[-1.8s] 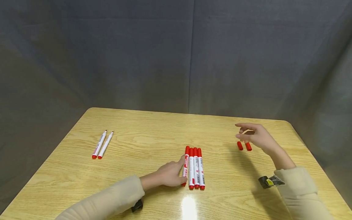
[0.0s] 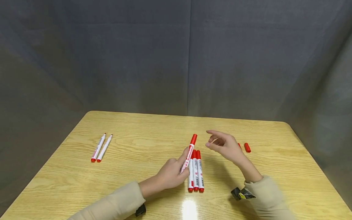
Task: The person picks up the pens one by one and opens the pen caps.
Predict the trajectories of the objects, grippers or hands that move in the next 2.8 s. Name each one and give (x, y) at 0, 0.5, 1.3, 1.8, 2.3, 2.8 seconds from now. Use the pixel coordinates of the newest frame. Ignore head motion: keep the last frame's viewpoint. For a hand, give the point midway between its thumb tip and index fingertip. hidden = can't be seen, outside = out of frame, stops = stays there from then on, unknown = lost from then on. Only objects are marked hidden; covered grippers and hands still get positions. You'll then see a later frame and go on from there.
white and red marker pen: (188, 157) (191, 156) (192, 155) (191, 151) (192, 166) hidden
red pen cap: (194, 139) (197, 138) (201, 133) (202, 132) (230, 120) hidden
left hand: (188, 154) (191, 154) (193, 151) (193, 149) (189, 162) unknown
right hand: (205, 136) (197, 134) (197, 130) (199, 128) (224, 114) unknown

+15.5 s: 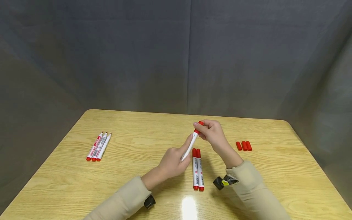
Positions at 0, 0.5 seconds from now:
white and red marker pen: (190, 145) (186, 151)
red pen cap: (199, 127) (221, 116)
left hand: (191, 143) (186, 148)
right hand: (196, 127) (213, 114)

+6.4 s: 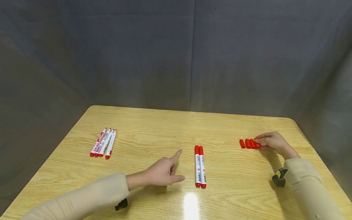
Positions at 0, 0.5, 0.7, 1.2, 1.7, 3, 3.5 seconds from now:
white and red marker pen: (197, 166) (197, 166) (198, 166) (195, 164) (193, 160) (195, 147) (198, 147)
red pen cap: (197, 150) (197, 150) (197, 150) (196, 148) (195, 146) (201, 129) (205, 129)
left hand: (183, 160) (196, 166) (198, 166) (196, 164) (193, 159) (194, 149) (198, 150)
right hand: (251, 138) (250, 139) (250, 139) (253, 138) (257, 133) (229, 118) (211, 122)

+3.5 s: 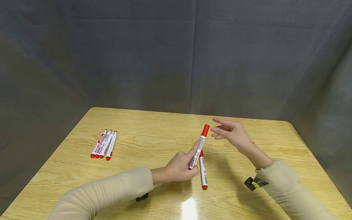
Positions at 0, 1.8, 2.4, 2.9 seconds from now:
white and red marker pen: (199, 148) (199, 171) (177, 149) hidden
red pen cap: (205, 130) (234, 116) (233, 119) hidden
left hand: (198, 151) (199, 167) (179, 149) unknown
right hand: (211, 124) (229, 111) (228, 115) unknown

